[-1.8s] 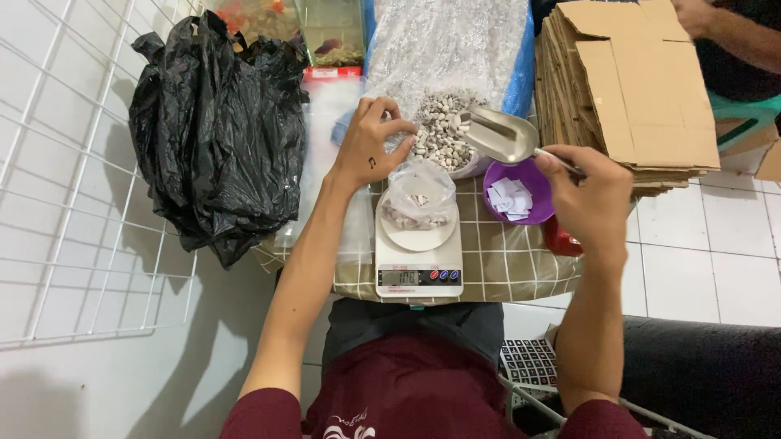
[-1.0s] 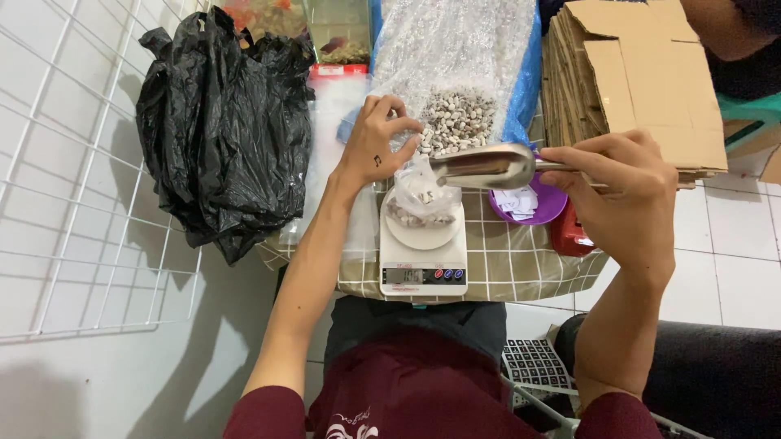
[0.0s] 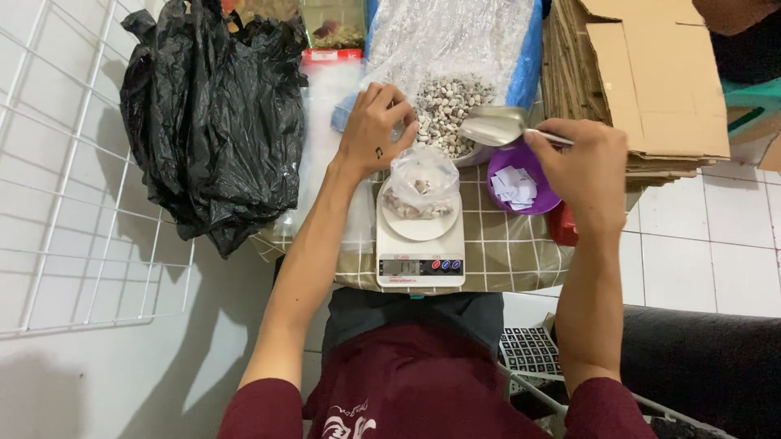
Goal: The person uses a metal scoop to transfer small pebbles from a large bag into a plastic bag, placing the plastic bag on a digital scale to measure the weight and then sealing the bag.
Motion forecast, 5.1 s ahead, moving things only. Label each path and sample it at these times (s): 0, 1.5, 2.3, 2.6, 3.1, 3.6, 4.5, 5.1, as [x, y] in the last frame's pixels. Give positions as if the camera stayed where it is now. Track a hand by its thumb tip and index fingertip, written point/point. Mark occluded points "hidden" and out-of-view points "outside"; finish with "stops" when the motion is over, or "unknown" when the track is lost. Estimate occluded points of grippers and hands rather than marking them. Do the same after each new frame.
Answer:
metal scoop: [498, 127] [474, 141] [488, 130] [507, 130] [497, 150] [496, 140] [497, 124] [493, 126]
left hand: [414, 122]/[407, 124] [430, 153]/[421, 143] [411, 122]/[423, 122] [402, 115]/[416, 118] [404, 115]/[415, 119] [405, 116]/[410, 120] [413, 116]/[415, 114] [377, 90]/[376, 70]
right hand: [527, 133]/[535, 130] [499, 150]/[509, 152] [519, 147]/[528, 147] [543, 146]/[549, 142] [548, 156]/[553, 140] [545, 147]/[560, 129] [534, 136]/[550, 124] [523, 135]/[535, 127]

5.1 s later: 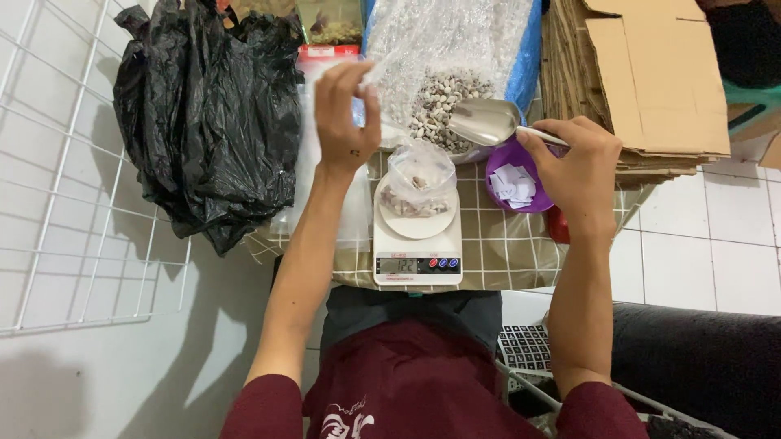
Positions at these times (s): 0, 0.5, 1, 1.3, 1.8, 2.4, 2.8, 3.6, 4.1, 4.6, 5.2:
metal scoop: [489, 123] [480, 123] [462, 153] [452, 172] [442, 176] [443, 174] [445, 173] [451, 172] [452, 170] [469, 156] [498, 91]
small clear plastic bag of pebbles: [419, 185] [419, 185] [419, 185] [419, 185] [409, 198] [411, 199] [412, 199] [421, 204] [422, 203] [422, 204] [422, 197]
left hand: [372, 87]/[371, 66] [341, 85]/[351, 68] [346, 216]/[330, 203] [379, 221]/[350, 198] [405, 219]/[392, 167] [406, 217]/[393, 171] [406, 214]/[393, 172] [399, 211]/[422, 170] [414, 213]/[412, 184] [412, 212]/[405, 191] [370, 191]/[368, 167]
right hand: [520, 133]/[532, 125] [530, 128]/[538, 112] [500, 145]/[510, 133] [480, 158]/[483, 148] [474, 158]/[474, 148] [477, 148]/[473, 144] [480, 144]/[471, 142] [478, 143]/[464, 142] [479, 135]/[475, 144] [510, 127]/[506, 137] [534, 84]/[536, 83]

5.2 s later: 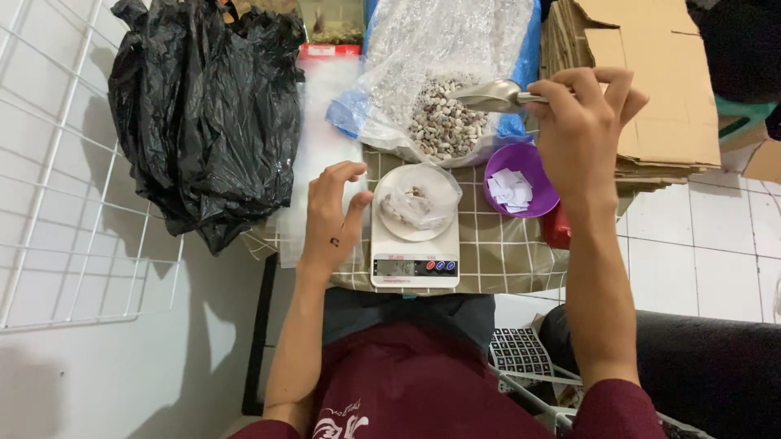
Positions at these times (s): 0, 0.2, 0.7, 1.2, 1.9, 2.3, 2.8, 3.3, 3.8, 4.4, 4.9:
metal scoop: [495, 96] [494, 101] [467, 104] [463, 107] [458, 114] stops
left hand: [367, 193]/[366, 169] [379, 196]/[362, 172] [368, 193]/[362, 180] [363, 188]/[362, 181] [358, 189]/[365, 182] [350, 197]/[373, 185] [397, 224]/[388, 188] [392, 221]/[395, 199] [350, 196]/[369, 191] [338, 191]/[356, 186] [387, 224]/[381, 187]
right hand: [532, 92]/[534, 90] [517, 101]/[525, 95] [493, 130]/[491, 119] [491, 141]/[494, 114] [497, 154]/[502, 145] [465, 213]/[460, 208] [442, 225]/[455, 195] [443, 220]/[450, 205] [473, 212]/[469, 206] [472, 212]/[471, 202] [446, 225]/[458, 194]

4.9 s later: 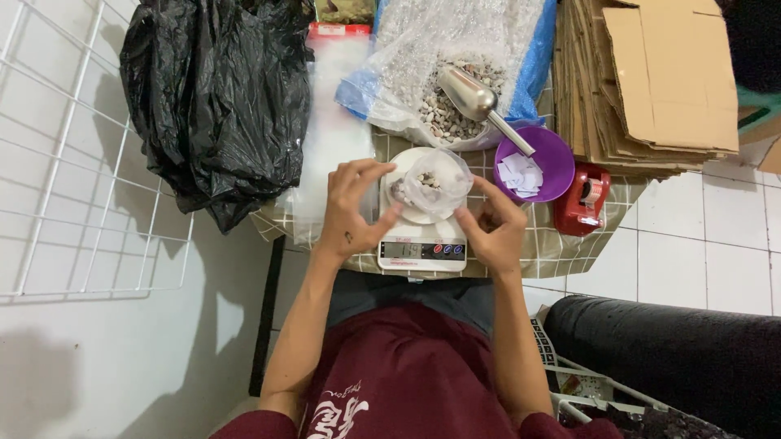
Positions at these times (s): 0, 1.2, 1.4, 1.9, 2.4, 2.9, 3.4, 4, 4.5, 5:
left hand: [398, 206]/[393, 168] [364, 164]/[378, 160] [366, 164]/[382, 162] [383, 183]/[402, 160] [431, 212]/[432, 143] [433, 192]/[420, 127] [360, 156]/[366, 112] [354, 147]/[369, 144] [356, 149]/[374, 146] [356, 154]/[373, 145]
right hand: [457, 208]/[471, 178] [479, 193]/[476, 181] [479, 193]/[477, 181] [467, 201]/[485, 165] [452, 215]/[471, 176] [471, 190]/[469, 171] [485, 192]/[483, 175] [485, 194]/[483, 177] [453, 129]/[452, 122] [437, 109]/[442, 122]

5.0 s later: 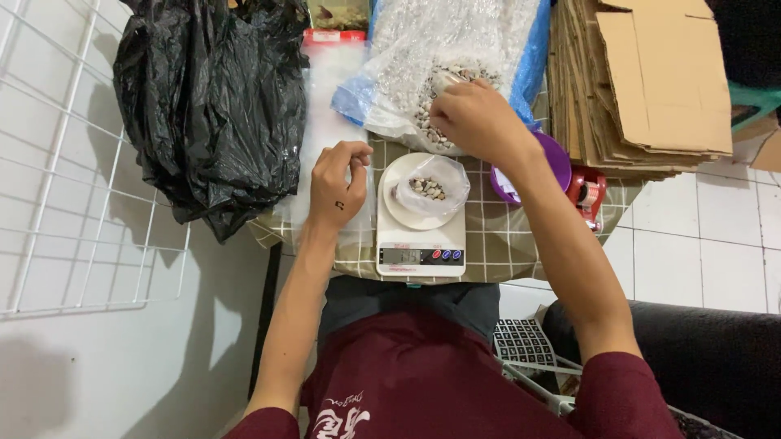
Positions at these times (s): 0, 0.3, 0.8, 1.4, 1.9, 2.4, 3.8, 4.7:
left hand: [353, 162]/[369, 153] [356, 162]/[372, 154] [357, 162]/[373, 154] [357, 159]/[375, 159] [357, 160]/[374, 160] [357, 161]/[374, 161] [371, 169]/[358, 154] [413, 216]/[396, 155]
right hand: [434, 115]/[439, 128] [461, 115]/[462, 123] [441, 118]/[444, 121] [443, 160]/[447, 150] [495, 175]/[485, 172] [498, 189]/[489, 188] [511, 193]/[502, 192] [514, 188]/[504, 186]

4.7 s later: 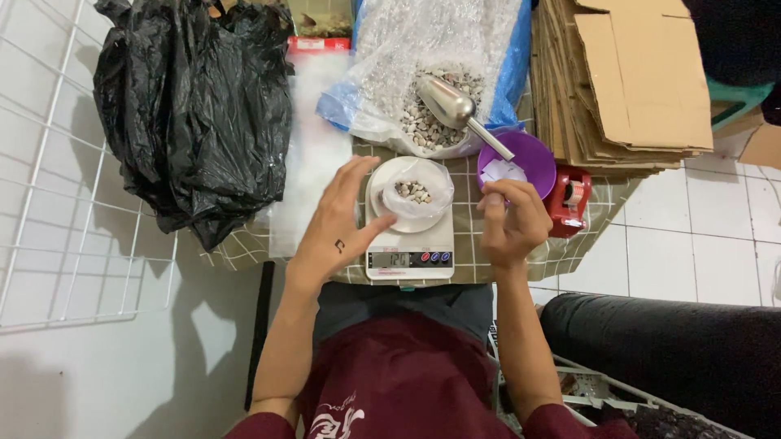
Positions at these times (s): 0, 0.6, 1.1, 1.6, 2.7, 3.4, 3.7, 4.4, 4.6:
small clear plastic bag of pebbles: [416, 193] [416, 193] [404, 223] [410, 251] [409, 258] [412, 299] [425, 303] [414, 292] [420, 292]
left hand: [398, 219]/[379, 159] [413, 207]/[405, 155] [420, 252]/[415, 211] [420, 246]/[420, 245] [419, 263]/[411, 268] [420, 296]/[387, 310] [429, 301]/[386, 311] [401, 314]/[394, 321] [411, 314]/[408, 318]
right hand: [496, 188]/[486, 186] [419, 214]/[420, 186] [417, 214]/[423, 218] [430, 233]/[430, 236] [429, 267]/[422, 220] [444, 317]/[418, 216] [429, 288]/[428, 275] [510, 247]/[480, 188] [422, 276]/[415, 231]

